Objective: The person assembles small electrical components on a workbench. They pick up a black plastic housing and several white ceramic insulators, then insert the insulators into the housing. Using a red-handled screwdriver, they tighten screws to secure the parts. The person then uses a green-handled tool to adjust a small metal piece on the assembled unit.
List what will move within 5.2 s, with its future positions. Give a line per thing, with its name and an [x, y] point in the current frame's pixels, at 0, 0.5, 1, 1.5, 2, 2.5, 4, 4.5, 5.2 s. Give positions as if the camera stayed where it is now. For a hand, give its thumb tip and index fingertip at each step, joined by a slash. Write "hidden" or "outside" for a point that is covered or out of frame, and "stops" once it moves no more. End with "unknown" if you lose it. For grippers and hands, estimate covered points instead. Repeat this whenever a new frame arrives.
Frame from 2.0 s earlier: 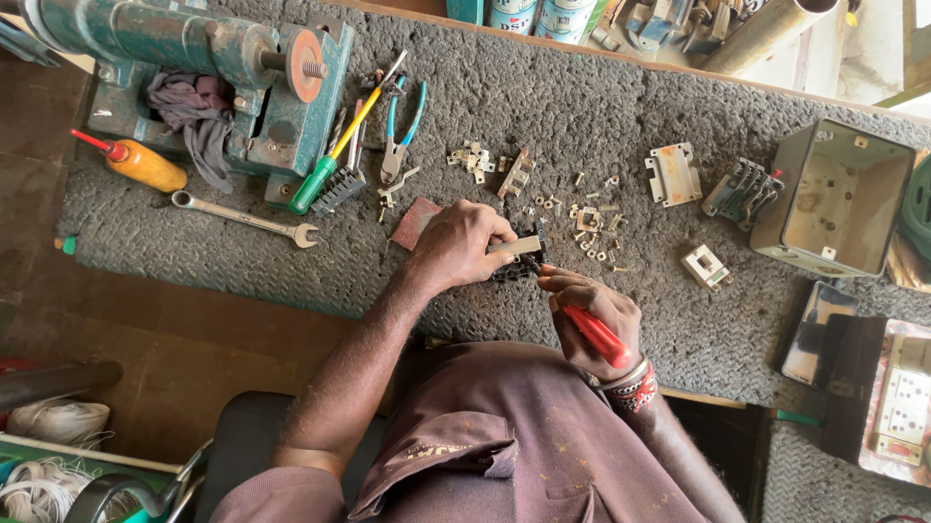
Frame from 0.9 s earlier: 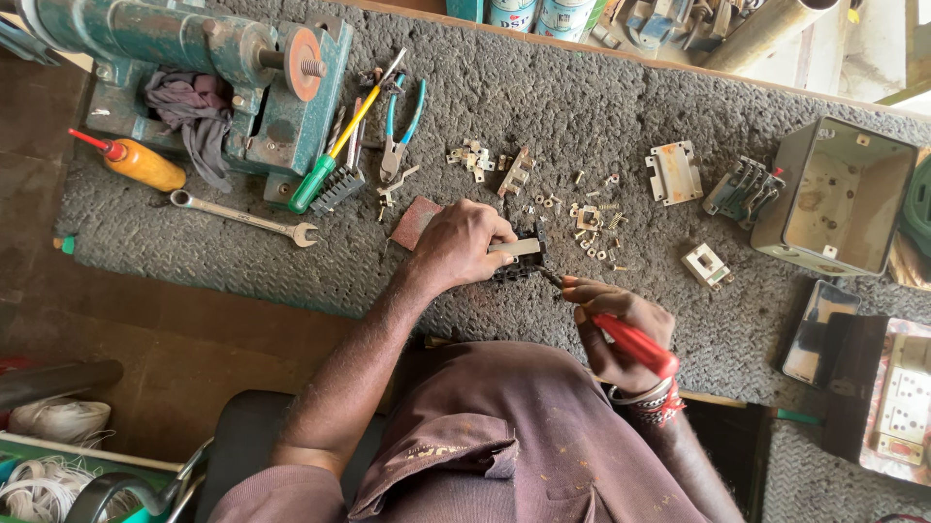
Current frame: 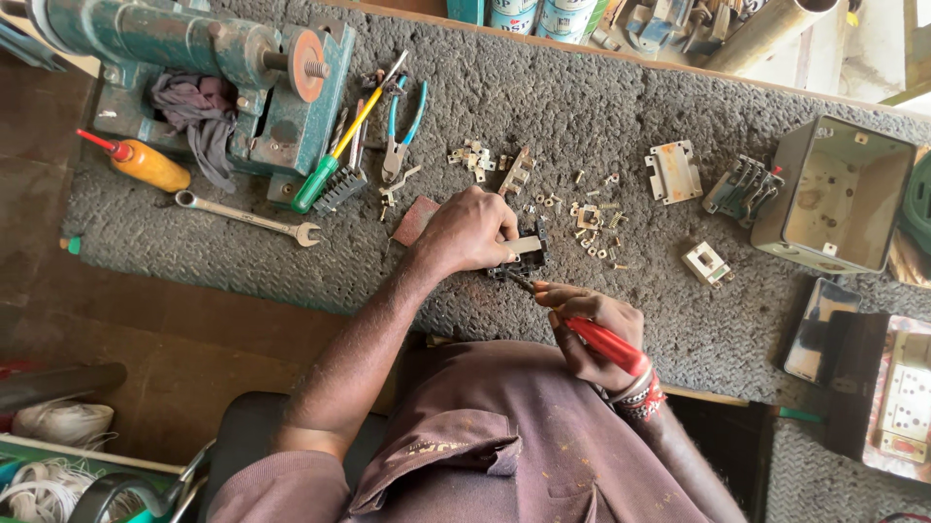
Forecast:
red-handled screwdriver: [575, 321] [551, 318] [547, 313] [548, 310] [548, 304] [547, 307] [548, 312] [553, 313] [558, 305]
right hand: [554, 312]/[562, 313] [530, 312]/[534, 307] [529, 306]/[534, 304] [528, 301]/[536, 301] [529, 299]/[536, 294] [527, 299]/[534, 296] [531, 306]/[536, 303] [533, 303]/[541, 305] [537, 297]/[543, 297]

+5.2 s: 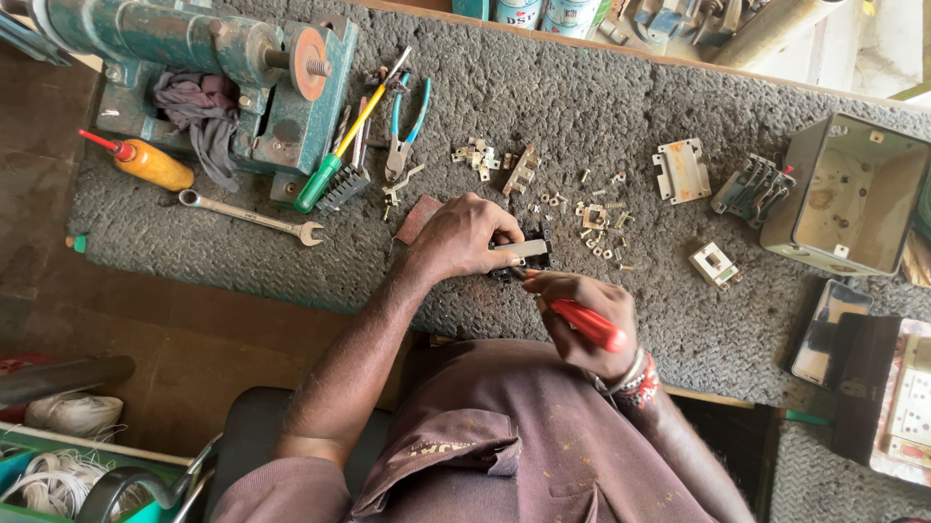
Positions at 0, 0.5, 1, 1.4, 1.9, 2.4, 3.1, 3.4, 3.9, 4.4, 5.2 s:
red-handled screwdriver: [561, 305] [571, 312] [608, 303] [588, 317] [651, 299] [649, 302] [678, 273] [591, 301] hidden hidden hidden
black plastic housing: [522, 257] [522, 257] [522, 256] [522, 254] [519, 256] [522, 244] [541, 210] [534, 204] [544, 216] [540, 237] [549, 245]
metal contact carrier bar: [521, 250] [520, 249] [520, 247] [520, 246] [519, 247] [519, 231] [537, 196] [528, 189] [537, 196] [538, 223] [547, 223]
left hand: [517, 258]/[514, 246] [510, 256]/[511, 247] [512, 253]/[507, 244] [515, 257]/[507, 244] [513, 306]/[525, 225] [521, 284]/[525, 222] [540, 270]/[541, 183] [534, 265]/[528, 177] [548, 277]/[539, 183] [541, 305]/[537, 218] [542, 323]/[543, 224]
right hand: [541, 298]/[547, 297] [553, 304]/[560, 307] [587, 293]/[596, 298] [565, 308]/[571, 312] [627, 287]/[641, 288] [620, 291]/[633, 290] [636, 289]/[638, 286] [594, 306]/[597, 291] [535, 258]/[537, 237] [518, 250]/[524, 229] [570, 287]/[563, 272]

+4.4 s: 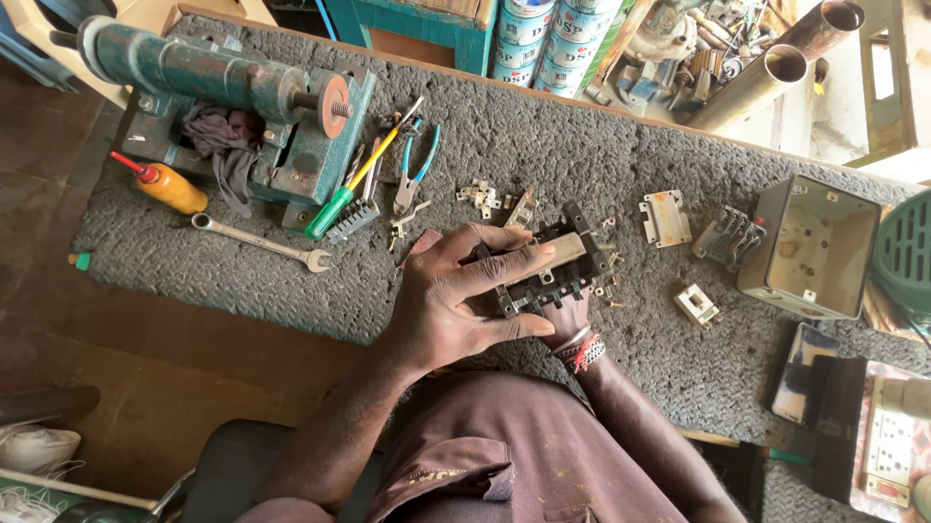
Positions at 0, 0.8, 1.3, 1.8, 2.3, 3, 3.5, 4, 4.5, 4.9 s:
black plastic housing: [545, 270] [551, 279] [567, 301] [568, 294] [572, 295] [573, 291] [595, 313] [599, 320] [604, 326] [604, 328]
metal contact carrier bar: [544, 257] [554, 257] [574, 293] [567, 282] [571, 281] [565, 277] [587, 304] [590, 311] [596, 318] [596, 321]
left hand: [545, 335]/[544, 253] [548, 351]/[551, 258] [557, 370]/[579, 291] [561, 368]/[571, 275] [565, 371]/[574, 274] [566, 367]/[568, 271] [580, 384]/[593, 303] [578, 386]/[594, 313] [584, 389]/[602, 317] [580, 393]/[601, 322]
right hand: [516, 286]/[522, 266] [568, 321]/[561, 307] [577, 336]/[578, 296] [587, 322]/[578, 281] [595, 319]/[588, 287] [602, 317]/[597, 297] [615, 324]/[608, 299] [624, 351]/[623, 312] [635, 339]/[617, 308] [645, 336]/[612, 304]

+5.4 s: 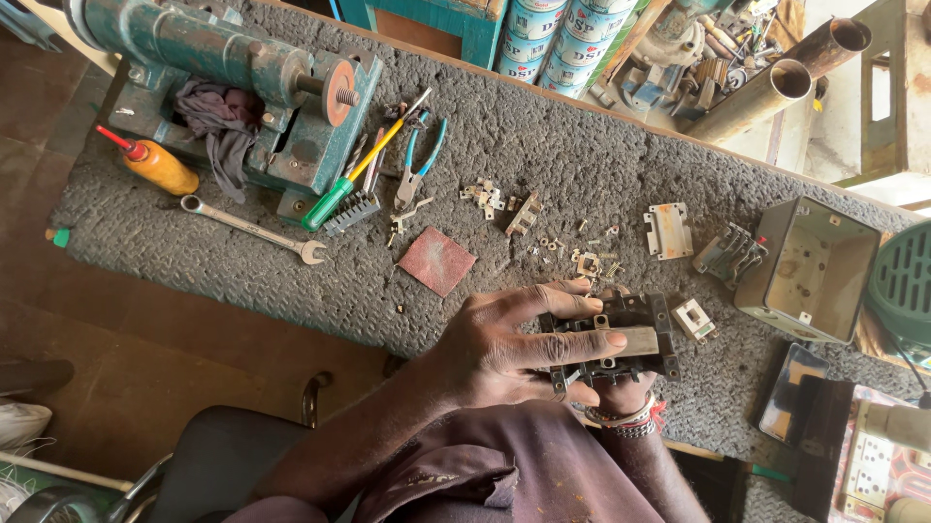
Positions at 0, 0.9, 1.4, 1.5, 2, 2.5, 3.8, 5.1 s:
black plastic housing: [608, 341] [577, 292] [568, 285] [569, 286] [573, 285] [572, 285] [570, 288] [542, 273]
metal contact carrier bar: [610, 343] [565, 272] [555, 266] [556, 266] [557, 267] [557, 269] [558, 273] [528, 257]
left hand: [590, 412]/[617, 349] [569, 358]/[568, 263] [564, 339]/[556, 251] [564, 341]/[559, 252] [568, 336]/[555, 251] [575, 331]/[557, 253] [571, 341]/[554, 263] [540, 317]/[529, 243]
right hand: [661, 334]/[613, 294] [606, 319]/[599, 290] [596, 312]/[580, 289] [596, 311]/[581, 282] [598, 307]/[578, 284] [599, 306]/[572, 285] [596, 308]/[589, 281] [553, 312]/[555, 307]

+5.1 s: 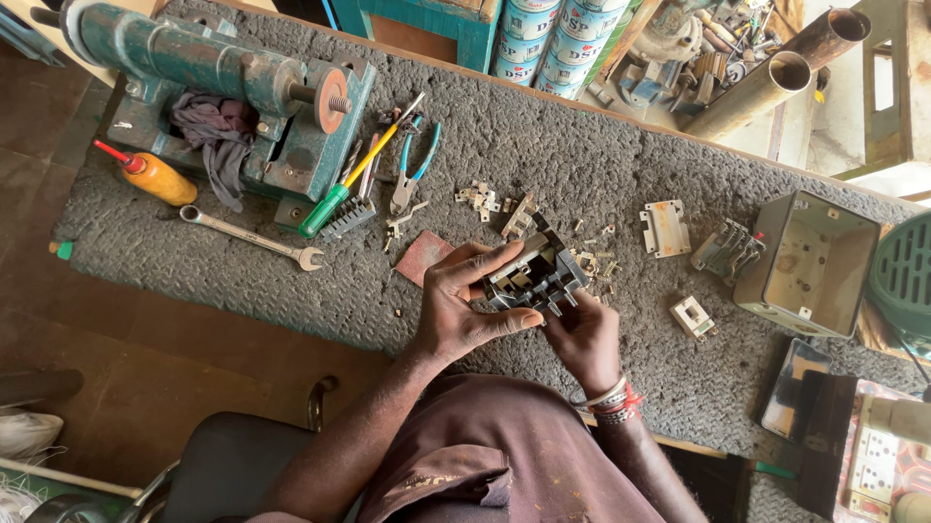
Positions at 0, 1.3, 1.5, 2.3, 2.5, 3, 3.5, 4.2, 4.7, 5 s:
black plastic housing: [534, 275] [515, 276] [517, 284] [506, 280] [504, 276] [522, 278] stops
metal contact carrier bar: [518, 259] [511, 268] [512, 267] [504, 233] [502, 236] [495, 234] [510, 260] [513, 271] stops
left hand: [530, 318]/[519, 245] [515, 287]/[507, 255] [508, 281]/[504, 263] [501, 254]/[499, 228] [496, 255]/[496, 227] [486, 250]/[491, 225] [508, 279]/[517, 243] [517, 290]/[522, 263] stops
right hand: [549, 313]/[550, 308] [525, 319]/[527, 306] [528, 316]/[528, 304] [513, 283]/[513, 267] [505, 278]/[500, 265] [551, 274]/[550, 266] [554, 271]/[552, 256] [565, 270]/[548, 255] [557, 284]/[555, 271] [547, 282]/[547, 272]

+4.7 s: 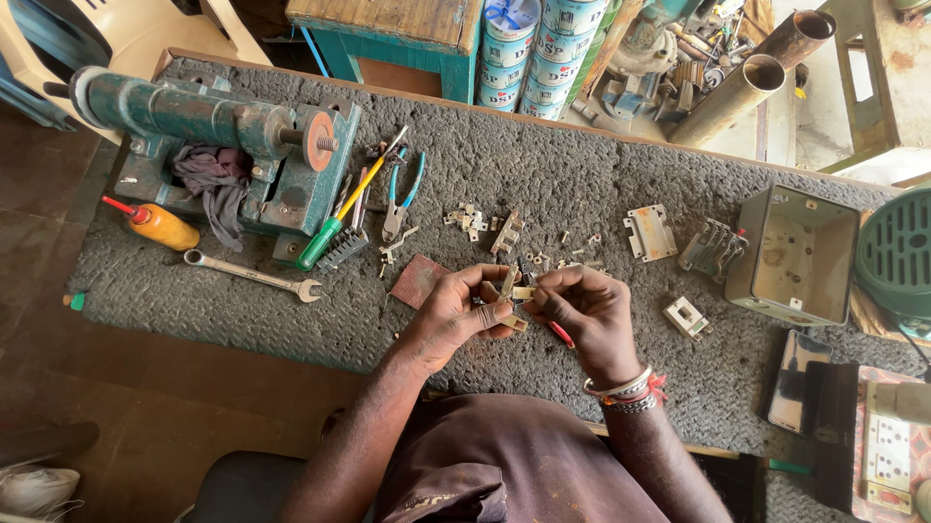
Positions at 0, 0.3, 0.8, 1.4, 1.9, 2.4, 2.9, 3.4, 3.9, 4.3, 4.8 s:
metal contact carrier bar: [505, 288] [506, 289] [466, 261] [475, 270] [489, 279] [490, 277] [482, 279] [472, 285] [461, 285] [479, 295] [502, 303]
small cream slotted insulator: [522, 293] [523, 291] [486, 263] [497, 267] [510, 277] [508, 277] [506, 282] [492, 291] [484, 288] [500, 306] [521, 315]
small cream slotted insulator: hidden hidden [512, 329] [517, 301] [504, 295] [503, 293] [504, 301] [488, 307] [478, 304] [488, 320] [510, 328]
left hand: [510, 308]/[515, 279] [511, 307]/[514, 282] [469, 281]/[471, 256] [482, 297]/[485, 262] [495, 308]/[497, 273] [498, 303]/[502, 273] [483, 300]/[497, 279] [472, 305]/[490, 283] [462, 301]/[477, 284] [476, 311]/[493, 289] [499, 318]/[513, 287]
right hand: [546, 295]/[543, 283] [537, 294]/[537, 285] [521, 325]/[519, 322] [525, 308]/[526, 298] [509, 306]/[506, 286] [511, 302]/[516, 285] [552, 278]/[549, 269] [557, 260]/[551, 252] [518, 275]/[520, 276] [542, 264]/[532, 260] [544, 294]/[530, 277]

